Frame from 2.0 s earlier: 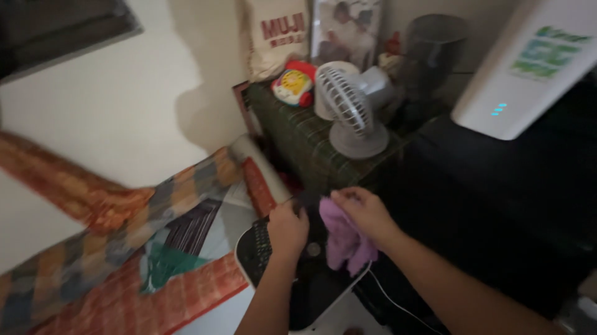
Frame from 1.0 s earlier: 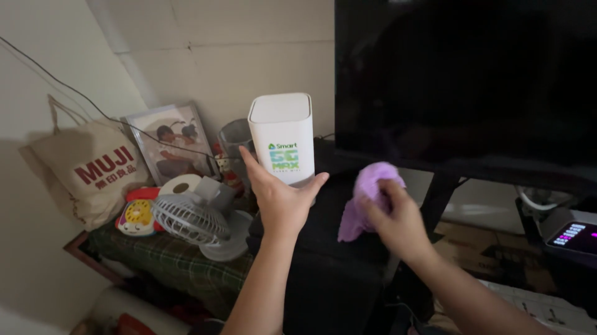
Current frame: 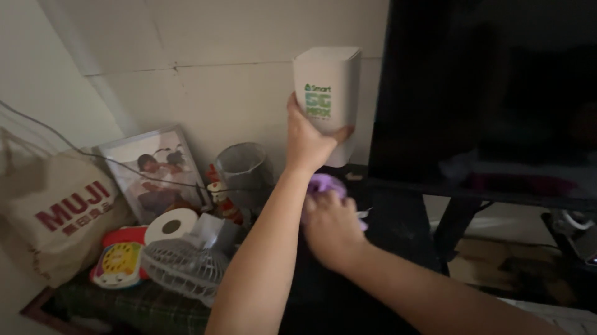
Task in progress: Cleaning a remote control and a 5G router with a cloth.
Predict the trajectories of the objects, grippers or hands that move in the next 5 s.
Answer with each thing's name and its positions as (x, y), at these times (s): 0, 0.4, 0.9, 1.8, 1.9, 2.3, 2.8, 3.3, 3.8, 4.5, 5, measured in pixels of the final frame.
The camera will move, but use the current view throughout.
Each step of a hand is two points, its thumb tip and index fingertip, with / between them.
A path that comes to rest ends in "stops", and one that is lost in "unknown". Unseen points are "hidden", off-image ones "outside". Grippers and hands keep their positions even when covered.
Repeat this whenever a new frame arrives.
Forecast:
purple cleaning cloth: (326, 191) (285, 188) (287, 187) (306, 187) (294, 190) (332, 176) (291, 157) (293, 170) (282, 152) (320, 158) (321, 160)
white Smart 5G router: (326, 107) (358, 120) (362, 120) (358, 135) stops
small black set-top box: hidden hidden hidden (332, 191) (332, 191) (305, 186) (284, 180) (290, 164) (298, 189) (286, 173) (281, 165)
left hand: (350, 126)/(293, 89) (381, 137)/(342, 107) (388, 134)/(355, 114) (340, 169)/(323, 138) (314, 163)/(292, 156) (289, 171)/(290, 182) (257, 156)/(293, 150) (260, 155)/(301, 158) (248, 159)/(292, 147) (246, 154)/(282, 147) (241, 148)/(271, 138)
right hand: (316, 220)/(314, 198) (277, 232)/(275, 208) (281, 232)/(276, 195) (287, 226)/(282, 199) (298, 218)/(289, 196) (326, 188)/(328, 174) (285, 171)/(280, 150) (295, 198)/(285, 171) (272, 160)/(271, 155) (313, 174)/(314, 157) (319, 172)/(320, 160)

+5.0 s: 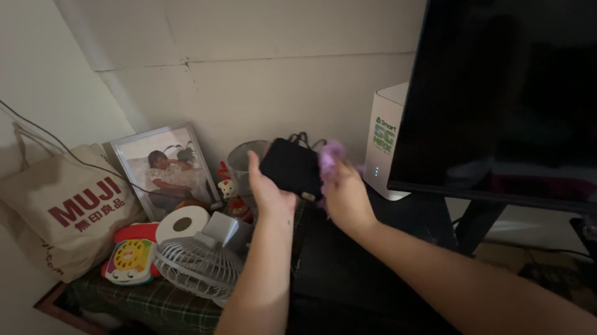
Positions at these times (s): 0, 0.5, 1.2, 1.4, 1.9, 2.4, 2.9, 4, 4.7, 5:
purple cleaning cloth: (332, 164) (334, 195) (312, 212) (327, 160) (319, 145) (318, 168) (318, 152) (301, 151) (351, 218) (375, 216)
small black set-top box: (293, 169) (307, 174) (299, 168) (297, 173) (293, 174) (294, 170) (288, 174) (300, 181) (327, 187) (340, 189)
left hand: (251, 150)/(281, 140) (277, 169)/(284, 156) (274, 167)/(278, 158) (272, 173)/(277, 170) (270, 177)/(280, 174) (270, 177)/(279, 175) (265, 172)/(273, 171) (324, 191)/(295, 149) (321, 202)/(316, 175) (327, 197)/(319, 183)
right hand: (329, 176)/(331, 163) (347, 160)/(337, 163) (326, 182)/(315, 183) (324, 183)/(327, 155) (324, 178)/(310, 146) (333, 139)/(327, 131) (322, 168)/(319, 143) (290, 151)/(292, 138) (340, 226)/(349, 213) (368, 234)/(361, 213)

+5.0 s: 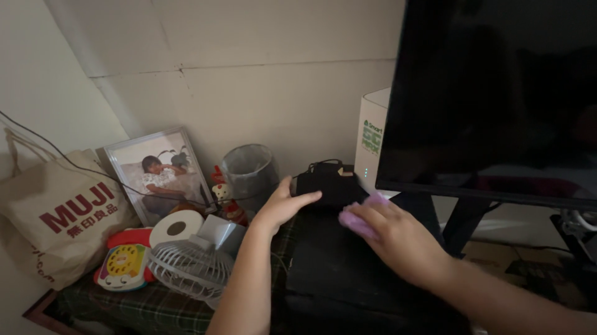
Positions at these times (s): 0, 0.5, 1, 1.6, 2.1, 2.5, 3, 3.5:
purple cleaning cloth: (364, 214) (418, 204) (405, 203) (375, 211) (373, 191) (367, 168) (380, 170) (365, 171)
white Smart 5G router: (373, 142) (367, 136) (357, 126) (334, 108) (285, 137) (283, 139) (292, 126) (297, 128)
left hand: (318, 196)/(311, 183) (374, 166)/(342, 119) (376, 152)/(352, 116) (344, 116)/(313, 114) (347, 139)/(281, 123) (348, 156)/(281, 136) (349, 158)/(281, 139) (349, 158)/(275, 141)
right hand: (358, 232)/(351, 212) (434, 201)/(429, 195) (421, 198)/(420, 195) (385, 232)/(378, 202) (391, 210)/(383, 197) (364, 184)/(351, 172) (353, 180)/(349, 174) (360, 176)/(363, 180)

